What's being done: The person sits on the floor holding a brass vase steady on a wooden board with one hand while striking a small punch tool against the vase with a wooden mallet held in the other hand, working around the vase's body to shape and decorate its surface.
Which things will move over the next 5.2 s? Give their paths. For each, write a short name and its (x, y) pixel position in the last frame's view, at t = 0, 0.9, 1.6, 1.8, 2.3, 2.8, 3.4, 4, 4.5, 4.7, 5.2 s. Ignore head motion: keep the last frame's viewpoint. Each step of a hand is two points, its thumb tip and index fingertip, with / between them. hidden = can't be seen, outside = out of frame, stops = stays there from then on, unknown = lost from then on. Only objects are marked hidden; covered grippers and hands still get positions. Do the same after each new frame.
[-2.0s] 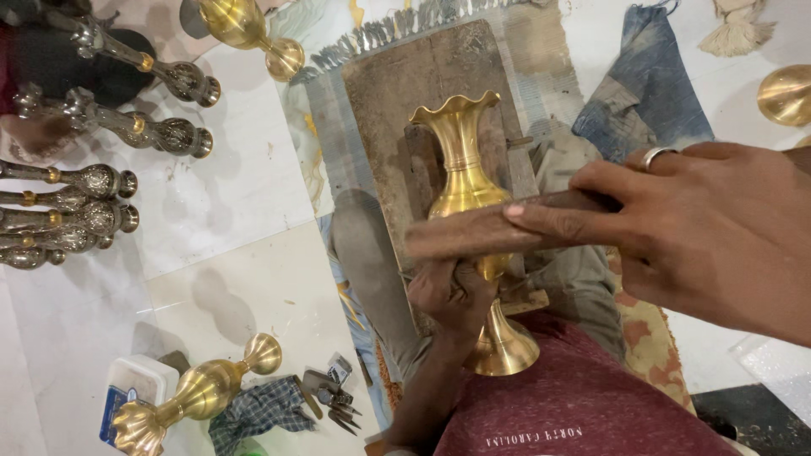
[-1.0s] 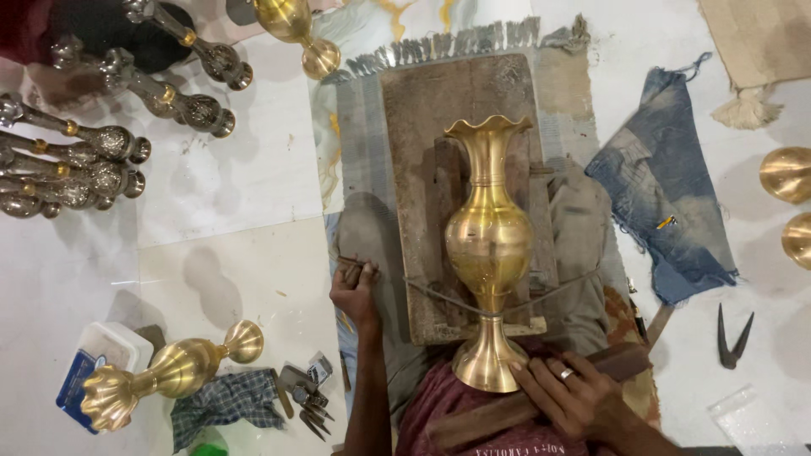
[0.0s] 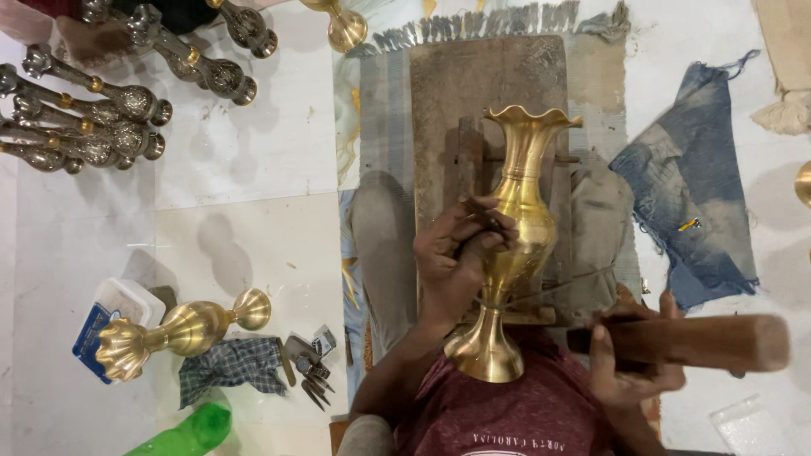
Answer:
wooden mallet stick: (678, 342) (569, 277) (604, 253) (590, 252) (589, 276) (608, 259) (563, 234) (509, 275) (555, 258) (624, 256) (585, 279)
small metal punch: (488, 215) (515, 233) (517, 236) (521, 237) (531, 239) (518, 244) (471, 253) (491, 251) (508, 249) (516, 248) (518, 246)
left hand: (494, 232)/(495, 207) (476, 264)/(515, 216) (477, 268)/(517, 225) (482, 266)/(503, 225) (479, 271)/(532, 224) (481, 271)/(517, 230) (472, 280)/(470, 234) (486, 286)/(465, 263) (467, 281)/(466, 282) (490, 289)/(502, 249) (476, 281)/(521, 227)
right hand: (601, 331)/(652, 304) (573, 326)/(595, 279) (655, 318)/(665, 249) (654, 311)/(665, 230) (616, 339)/(629, 281) (646, 312)/(653, 256) (642, 299)/(611, 218) (624, 329)/(557, 255) (636, 317)/(603, 253) (644, 311)/(639, 241) (602, 341)/(618, 281)

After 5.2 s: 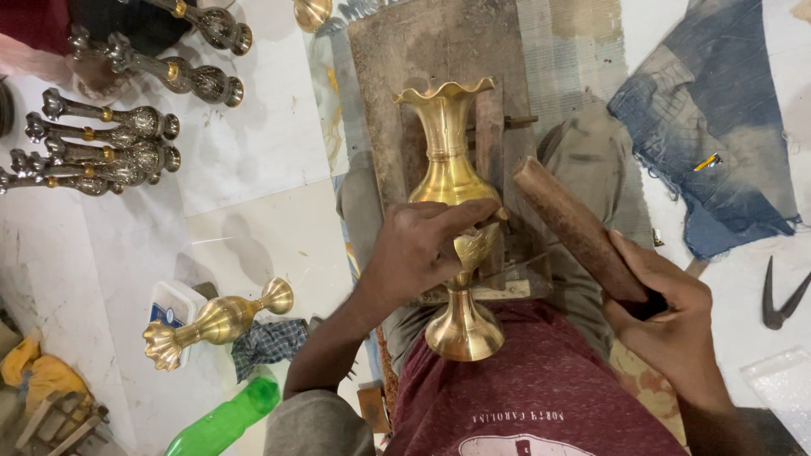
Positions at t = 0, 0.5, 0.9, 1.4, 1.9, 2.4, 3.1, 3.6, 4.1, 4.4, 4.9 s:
wooden mallet stick: (585, 238) (575, 229) (562, 206) (505, 225) (475, 243) (500, 249) (614, 222) (577, 259) (636, 234) (570, 235) (549, 226)
small metal punch: (495, 217) (487, 222) (481, 225) hidden hidden hidden (514, 231) (479, 229) (498, 229) hidden hidden
left hand: (459, 255)/(492, 198) (455, 261)/(482, 210) (451, 259)/(468, 217) (471, 271)/(460, 244) (474, 261)/(460, 242) (477, 257)/(458, 237) (491, 269)/(493, 228) (452, 258)/(475, 211) (455, 254)/(491, 211) (457, 265)/(475, 223) (457, 263)/(458, 231)
right hand: (609, 302)/(620, 237) (636, 280)/(629, 222) (637, 267)/(609, 200) (618, 278)/(533, 207) (590, 288)/(498, 227) (611, 297)/(516, 242) (636, 273)/(651, 207) (588, 318)/(604, 259) (632, 296)/(654, 235) (639, 295)/(640, 234) (636, 287)/(594, 204)

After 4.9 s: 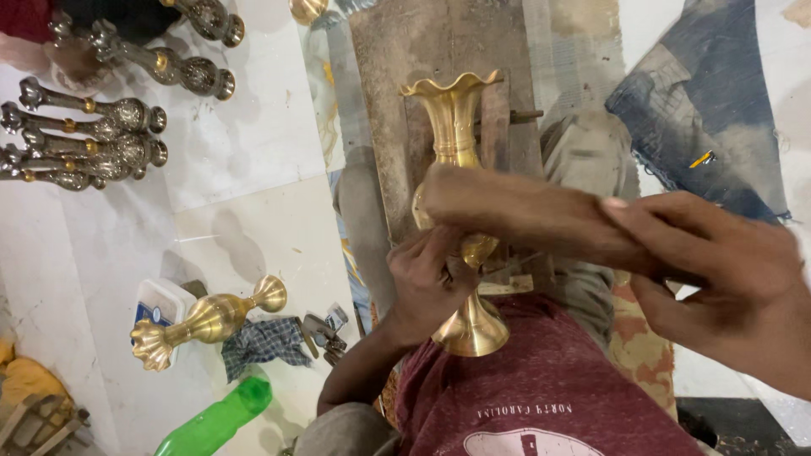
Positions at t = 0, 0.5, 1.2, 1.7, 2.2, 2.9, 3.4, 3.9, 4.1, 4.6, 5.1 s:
wooden mallet stick: (551, 222) (503, 236) (522, 244) (605, 241) (604, 243) (608, 220) (506, 239) (520, 373) (506, 378) (589, 318) (625, 232)
small metal punch: hidden hidden hidden (499, 232) (500, 231) (494, 234) (479, 228) (464, 220) (454, 199) (530, 176) (534, 204)
brass vase with fluted rim: (460, 209) (460, 209) (460, 209) (460, 209) (460, 209) (460, 209) (460, 209) (482, 205) (478, 203) (465, 208) (465, 208)
left hand: (458, 259)/(460, 226) (464, 264)/(456, 251) (453, 258)/(448, 242) (472, 254)/(497, 215) (464, 255)/(494, 211) (464, 256)/(484, 218) (434, 241)/(442, 235) (467, 228)/(457, 205) (473, 211)/(471, 193) (500, 199)/(537, 153) (483, 205)/(550, 185)
right hand: (637, 282)/(596, 199) (632, 279)/(543, 213) (610, 282)/(565, 225) (641, 285)/(643, 205) (616, 304)/(638, 247) (640, 279)/(653, 217) (605, 300)/(553, 219) (549, 363)/(526, 328) (527, 358)/(518, 336) (575, 344)/(587, 312) (600, 298)/(636, 247)

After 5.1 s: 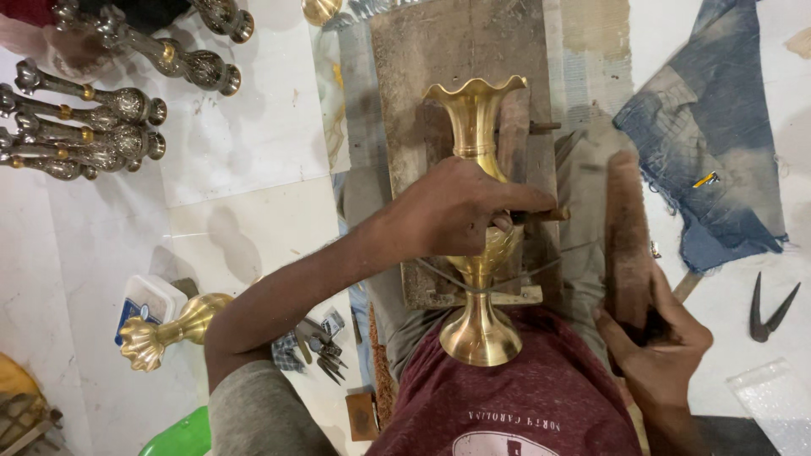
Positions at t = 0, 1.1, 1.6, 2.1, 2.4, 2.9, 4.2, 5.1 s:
wooden mallet stick: (629, 247) (645, 275) (728, 298) (661, 329) (692, 350) (668, 318) (713, 223) (619, 227)
small metal punch: (542, 215) (547, 228) (562, 225) (569, 261) (572, 261) (580, 268) (540, 217) (558, 223)
left hand: (490, 214)/(560, 198) (494, 218)/(567, 217) (512, 208)/(580, 212) (557, 235)/(574, 259) (559, 236)/(583, 262) (555, 241)/(583, 261) (514, 221)/(542, 194) (516, 240)/(555, 197)
right hand: (602, 312)/(639, 263) (601, 316)/(647, 271) (651, 311)/(700, 302) (623, 333)/(656, 331) (632, 336)/(664, 337) (635, 331)/(658, 338) (753, 298)/(743, 236) (596, 293)/(629, 238)

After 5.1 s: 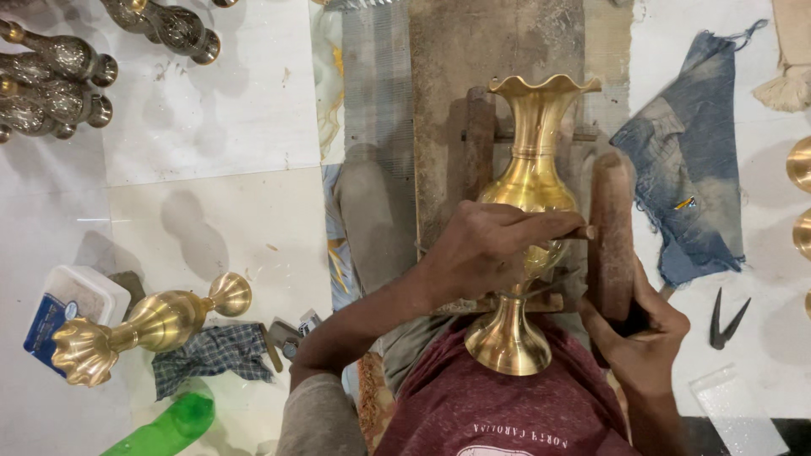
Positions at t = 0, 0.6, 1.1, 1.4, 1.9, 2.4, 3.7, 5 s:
wooden mallet stick: (612, 241) (672, 309) (635, 335) (657, 337) (768, 283) (642, 214) (677, 303) (718, 239)
small metal punch: (575, 233) (584, 256) (574, 280) (580, 272) (567, 241) (524, 228) (579, 253) (542, 236)
left hand: (528, 248)/(579, 208) (552, 231)/(601, 253) (557, 263)/(591, 279) (566, 253)/(596, 272) (542, 247)/(561, 229) (512, 219)/(530, 214) (559, 255)/(590, 243) (509, 241)/(547, 221)
right hand: (587, 302)/(622, 252) (644, 333)/(698, 333) (615, 351)/(636, 349) (643, 341)/(677, 338) (702, 328)/(713, 305) (726, 273)/(707, 200) (670, 349)/(700, 315) (741, 303)/(707, 243)

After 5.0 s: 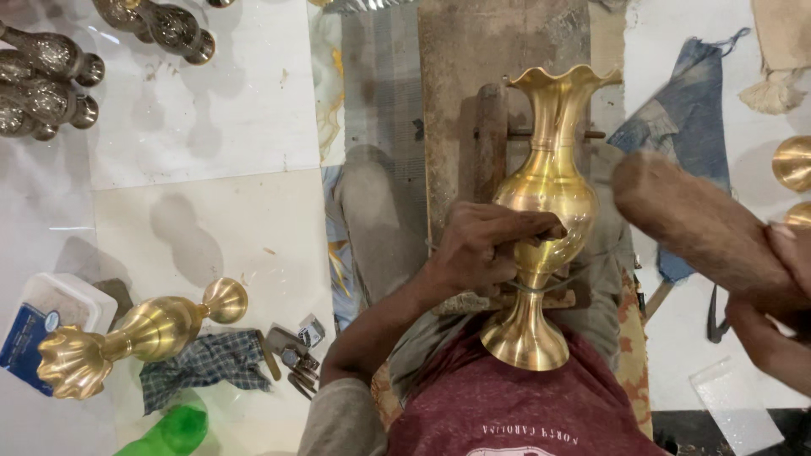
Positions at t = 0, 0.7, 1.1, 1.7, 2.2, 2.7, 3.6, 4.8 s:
wooden mallet stick: (716, 234) (567, 190) (625, 224) (688, 311) (665, 309) (633, 228) (607, 190) (662, 325)
small metal punch: (547, 234) (527, 228) (535, 235) (575, 247) (569, 268) (551, 252) (520, 224) (577, 264)
left hand: (514, 241)/(553, 219) (509, 222)/(524, 208) (516, 236)/(538, 215) (542, 245)/(581, 235) (528, 242)/(582, 254) (517, 230)/(546, 219) (508, 234)/(523, 211) (536, 247)/(582, 250)
right hand: (740, 296)/(707, 239) (662, 245)/(598, 167) (689, 280)/(688, 208) (695, 355)/(672, 334) (682, 345)/(709, 327) (735, 287)/(710, 230) (672, 260)/(637, 170) (697, 353)/(722, 332)

